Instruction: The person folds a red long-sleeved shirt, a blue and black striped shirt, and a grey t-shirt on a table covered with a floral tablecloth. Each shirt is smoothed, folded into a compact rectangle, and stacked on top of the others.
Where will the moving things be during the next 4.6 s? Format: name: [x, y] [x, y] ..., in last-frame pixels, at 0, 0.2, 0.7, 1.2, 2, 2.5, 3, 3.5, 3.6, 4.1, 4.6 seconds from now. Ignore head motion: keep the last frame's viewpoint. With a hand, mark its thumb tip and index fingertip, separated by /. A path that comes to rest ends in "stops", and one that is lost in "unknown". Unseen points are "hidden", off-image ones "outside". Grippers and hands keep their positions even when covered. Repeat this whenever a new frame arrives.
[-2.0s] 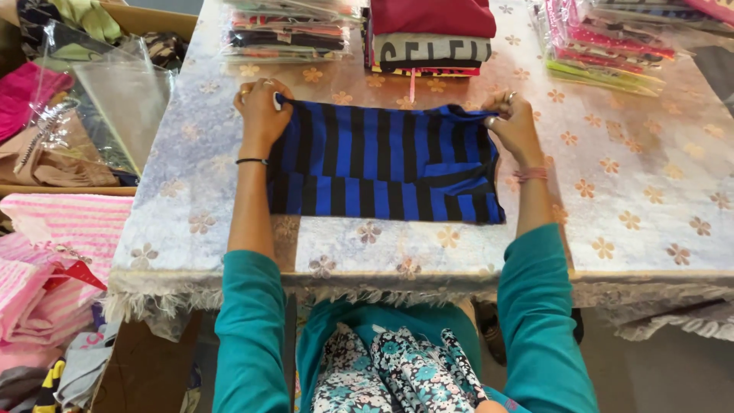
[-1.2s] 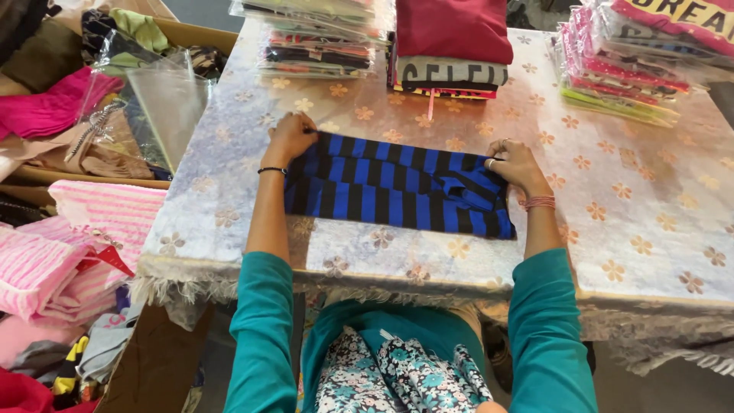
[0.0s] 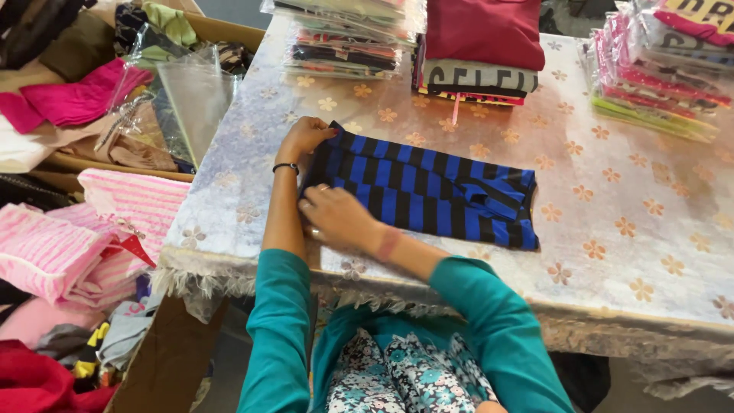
blue and black striped shirt: [422, 190] [422, 190] [465, 192] [480, 194] [466, 184] [468, 184] [468, 178] [492, 174] [479, 162] [449, 166] [449, 172]
left hand: [336, 132]/[328, 136] [329, 135]/[321, 137] [490, 125]/[484, 130] [533, 148]/[525, 156] [509, 241]/[501, 196] [503, 240]/[505, 207] [494, 221]/[493, 210] [481, 162]/[479, 167] [466, 136]/[475, 145] [398, 115]/[401, 125] [396, 122]/[391, 111]
right hand: [309, 232]/[304, 206] [309, 210]/[308, 199] [503, 218]/[505, 214] [541, 233]/[546, 227] [506, 168]/[507, 163] [532, 164]/[521, 152] [542, 174]/[523, 146] [519, 183]/[520, 164] [542, 177]/[544, 160] [523, 130]/[514, 129] [493, 150]/[501, 153]

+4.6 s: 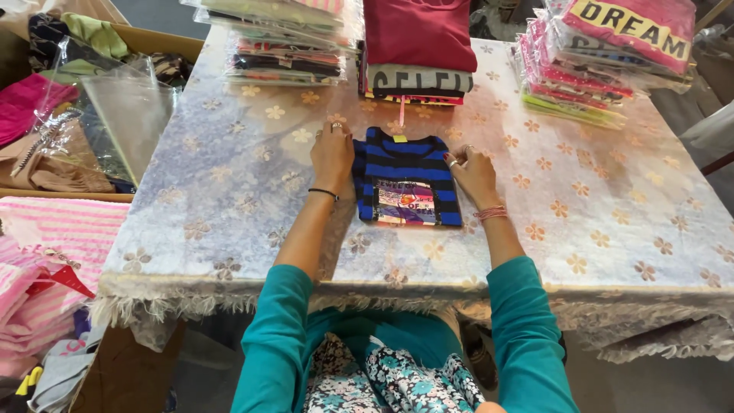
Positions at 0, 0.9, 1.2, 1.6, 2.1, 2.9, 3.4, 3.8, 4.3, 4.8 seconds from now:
blue and black striped shirt: [406, 180] [404, 179] [404, 181] [402, 182] [401, 185] [401, 189] [399, 185] [403, 183] [407, 192] [459, 19]
left hand: [349, 133]/[343, 122] [370, 160]/[355, 144] [369, 153]/[351, 142] [360, 147]/[341, 131] [362, 147]/[333, 131] [366, 156]/[342, 141] [340, 132]/[322, 137] [373, 162]/[358, 153] [371, 196]/[379, 156] [400, 48]/outside
right hand: [446, 157]/[454, 159] [443, 165]/[449, 169] [440, 164]/[445, 171] [443, 152]/[451, 171] [439, 164]/[446, 167] [436, 161]/[455, 150] [441, 156]/[457, 147] [431, 163]/[442, 163] [439, 198]/[430, 165] [511, 62]/[529, 10]

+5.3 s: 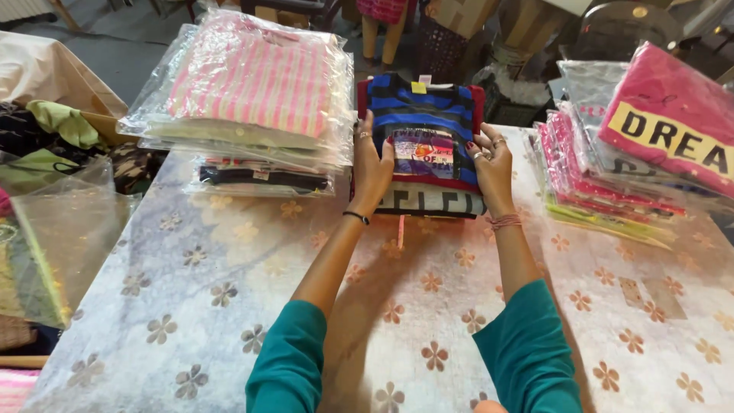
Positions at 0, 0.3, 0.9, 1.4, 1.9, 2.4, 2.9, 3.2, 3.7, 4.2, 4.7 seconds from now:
blue and black striped shirt: [420, 128] [430, 140] stops
grey printed t-shirt: outside outside outside outside outside outside outside outside [309, 302] [446, 277] [426, 360]
left hand: [388, 141]/[363, 113] [397, 196]/[378, 162] [381, 255]/[355, 218] [158, 332]/[134, 302] outside outside outside outside [467, 356]/[495, 327] [301, 262]/[305, 240] [192, 267]/[169, 280]
right hand: [472, 145]/[482, 123] [488, 189]/[488, 178] [473, 247]/[473, 231] [466, 276]/[467, 255] [470, 272]/[474, 257] [473, 278]/[476, 259] [466, 277]/[469, 258] [469, 280]/[473, 260] [442, 287]/[443, 267] [589, 256]/[572, 256] [733, 301]/[725, 304]

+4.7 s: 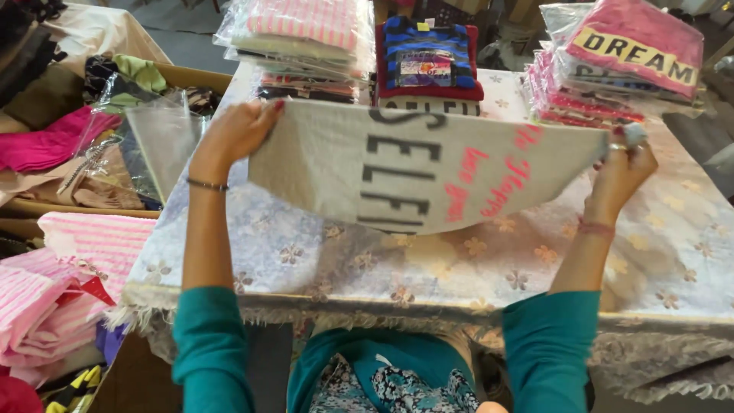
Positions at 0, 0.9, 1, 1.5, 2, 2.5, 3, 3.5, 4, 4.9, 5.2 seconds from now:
grey printed t-shirt: [419, 164] [385, 210] [382, 208] [376, 235] [386, 242] [391, 199] [396, 201] [393, 205] [397, 224] [401, 216] [405, 214]
left hand: [276, 108]/[259, 123] [327, 217]/[330, 202] [351, 234]/[352, 216] [321, 272]/[330, 257] [295, 169]/[288, 163] [345, 161]/[322, 138] [275, 206]/[247, 199] [264, 220]/[251, 214] [259, 251]/[245, 231] [382, 181]/[373, 155] [368, 172]/[356, 150]
right hand: [625, 128]/[624, 135] [521, 242]/[511, 220] [475, 249]/[475, 216] [499, 249]/[496, 244] [498, 183]/[496, 187] [460, 141]/[489, 115] [515, 259]/[535, 257] [524, 282]/[524, 258] [557, 300]/[565, 281] [445, 180]/[454, 156] [455, 175]/[469, 156]

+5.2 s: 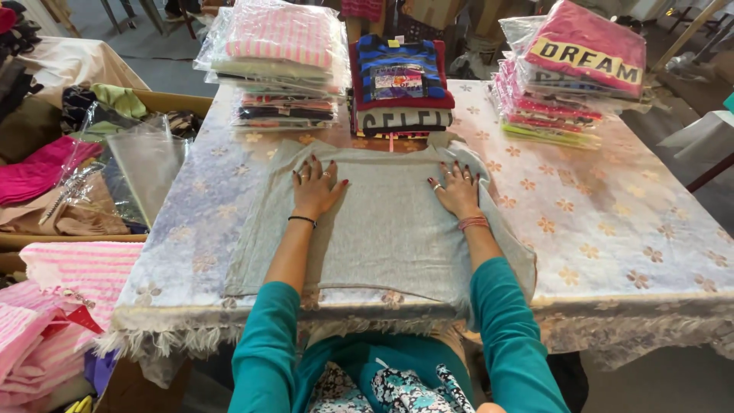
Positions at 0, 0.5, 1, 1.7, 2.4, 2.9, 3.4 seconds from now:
grey printed t-shirt: [384, 224] [384, 224] [390, 220] [385, 219] [377, 208] [374, 234] [373, 238]
left hand: [346, 183]/[333, 162] [346, 184]/[334, 165] [340, 174]/[327, 160] [312, 146]/[314, 126] [286, 134]/[285, 125] [282, 160]/[282, 151] [278, 162]/[275, 164]
right hand: [431, 181]/[443, 162] [431, 183]/[442, 166] [450, 168]/[457, 157] [460, 142]/[465, 119] [488, 134]/[483, 125] [486, 165]/[474, 144] [496, 168]/[497, 168]

